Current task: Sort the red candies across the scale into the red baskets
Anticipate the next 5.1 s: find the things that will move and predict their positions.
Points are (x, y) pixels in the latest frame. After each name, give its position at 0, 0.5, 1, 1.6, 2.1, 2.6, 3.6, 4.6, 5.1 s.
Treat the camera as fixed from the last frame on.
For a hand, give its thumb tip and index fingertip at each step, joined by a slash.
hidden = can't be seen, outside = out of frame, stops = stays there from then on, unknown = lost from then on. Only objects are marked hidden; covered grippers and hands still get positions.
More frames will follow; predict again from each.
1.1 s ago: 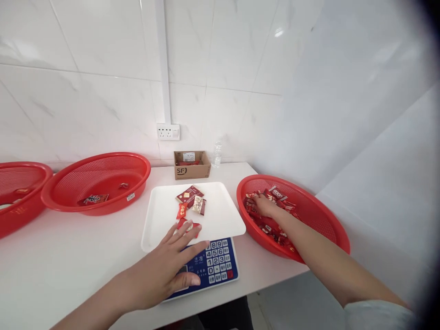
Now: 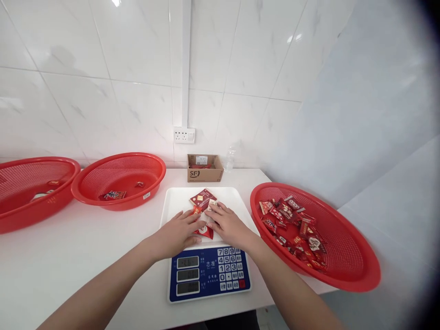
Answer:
dark red oblong candy packet: (237, 211) (227, 226) (220, 221) stops
cream-colored candy packet: (213, 205) (224, 207) stops
left hand: (201, 238)/(207, 226) (201, 222)/(203, 220) (211, 236)/(211, 212) (210, 221)/(211, 203) (153, 217)/(154, 212) (150, 236)/(149, 232) (170, 227)/(170, 222) (147, 230)/(149, 224) (151, 229)/(153, 224)
right hand: (209, 222)/(204, 211) (230, 225)/(221, 217) (239, 220)/(235, 212) (247, 226)/(243, 219) (245, 230)/(242, 223) (244, 233)/(240, 222) (243, 243)/(233, 226) (242, 242)/(234, 218) (241, 242)/(235, 219)

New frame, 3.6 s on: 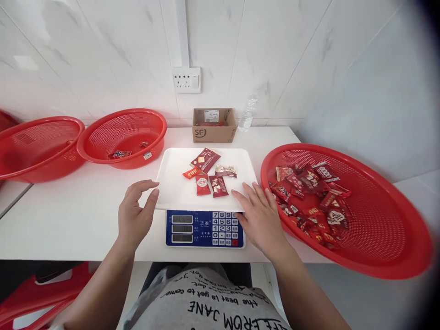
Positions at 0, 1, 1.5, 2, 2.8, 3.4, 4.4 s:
left hand: (156, 190)/(157, 185) (136, 190)/(140, 185) (140, 190)/(144, 185) (138, 192)/(141, 187) (140, 191)/(142, 185) (141, 190)/(143, 185) (143, 191)/(146, 186)
right hand: (241, 209)/(232, 192) (241, 207)/(235, 184) (239, 208)/(236, 184) (244, 207)/(242, 185) (234, 220)/(233, 212) (234, 230)/(233, 213) (234, 227)/(234, 212)

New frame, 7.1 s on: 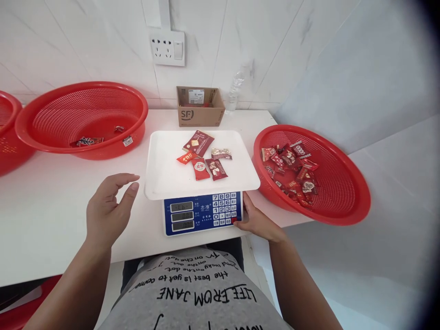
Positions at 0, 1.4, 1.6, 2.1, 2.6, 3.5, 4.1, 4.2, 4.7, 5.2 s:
dark red oblong candy packet: (216, 169) (216, 169) (216, 169) (216, 169) (216, 169) (217, 169) (231, 161) (228, 161) (220, 160) (220, 159)
left hand: (136, 184)/(135, 178) (138, 182)/(140, 177) (136, 183)/(139, 178) (140, 186)/(143, 181) (139, 187)/(143, 181) (181, 172)/(189, 163) (201, 165)/(203, 159) (198, 163)/(200, 161) (205, 161)/(208, 148) (190, 156)/(191, 152)
right hand: (232, 222)/(235, 187) (232, 212)/(232, 192) (231, 211)/(232, 192) (230, 212)/(231, 191) (231, 212)/(231, 192) (215, 177)/(208, 168) (236, 169)/(221, 162) (233, 170)/(219, 163) (212, 167)/(211, 151) (224, 164)/(213, 155)

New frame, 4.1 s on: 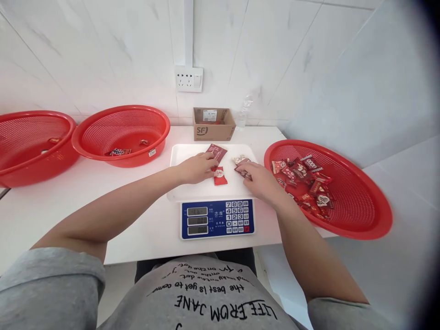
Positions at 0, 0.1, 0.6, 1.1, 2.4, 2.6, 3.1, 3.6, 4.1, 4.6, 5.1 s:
small orange-red candy: hidden hidden hidden hidden (188, 175) (188, 175) (188, 175) (188, 175) (190, 175) (179, 179) (203, 199)
dark red oblong candy packet: (243, 171) (241, 171) (233, 170) (234, 168) (237, 165) stops
large maroon snack packet: (216, 153) (216, 154) (217, 154) (209, 155) (209, 161) stops
red plastic basket with white sticker: (122, 136) (122, 136) (122, 136) (122, 136) (122, 138) (121, 146) stops
left hand: (217, 173)/(218, 169) (214, 172)/(215, 170) (220, 170)/(222, 159) (207, 165)/(208, 162) (134, 164)/(136, 160) (134, 158)/(141, 162) (161, 164)/(161, 155) (140, 154)/(136, 161) (189, 176)/(195, 175) (180, 169)/(181, 165) (206, 201)/(205, 193)
right hand: (249, 178)/(235, 172) (246, 178)/(233, 172) (226, 175)/(225, 162) (237, 173)/(227, 165) (275, 186)/(272, 177) (272, 185)/(270, 178) (272, 184)/(269, 177) (271, 184)/(269, 177) (271, 184)/(268, 177) (249, 185)/(242, 178) (208, 205)/(206, 203)

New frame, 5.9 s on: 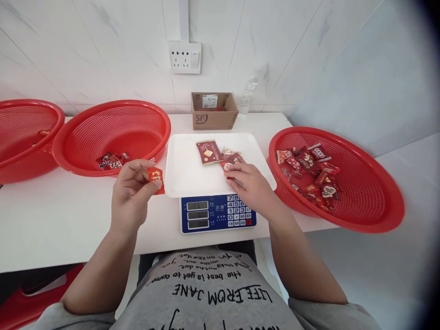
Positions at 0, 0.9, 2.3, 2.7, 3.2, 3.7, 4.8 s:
small orange-red candy: (156, 180) (175, 181) (180, 177) (180, 179) (177, 175) (180, 176) (181, 177)
left hand: (159, 180)/(153, 167) (180, 178)/(180, 172) (187, 178)/(187, 179) (185, 178)/(179, 182) (184, 178)/(184, 179) stops
right hand: (229, 179)/(221, 177) (244, 177)/(237, 171) (242, 178)/(235, 171) (242, 178)/(235, 171) (246, 180)/(237, 174) (244, 232)/(230, 217) (241, 235)/(231, 220)

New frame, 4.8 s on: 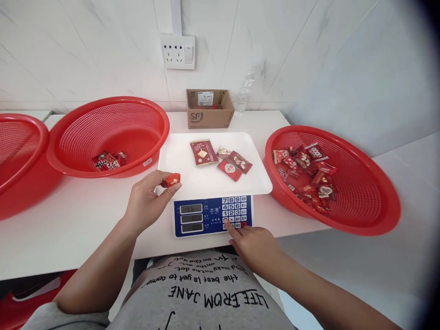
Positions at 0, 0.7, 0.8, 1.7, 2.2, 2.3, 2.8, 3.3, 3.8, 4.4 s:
small orange-red candy: (173, 180) (173, 181) (173, 182) (175, 181) (176, 181) (177, 182) (185, 178) (204, 181) (207, 178) (209, 176)
left hand: (178, 183)/(176, 183) (180, 185)/(177, 184) (180, 185)/(178, 184) (181, 185)/(179, 183) (183, 184)/(181, 183) (183, 186)/(181, 184) (184, 182)/(190, 179) (201, 184)/(204, 178) (198, 181)/(203, 173) (190, 181)/(193, 176)
right hand: (236, 238)/(226, 222) (242, 228)/(237, 213) (244, 227)/(239, 213) (247, 230)/(243, 217) (251, 234)/(243, 216) (251, 235)/(243, 215) (240, 218)/(230, 201) (205, 183)/(208, 188) (213, 178)/(219, 180) (219, 175)/(218, 157)

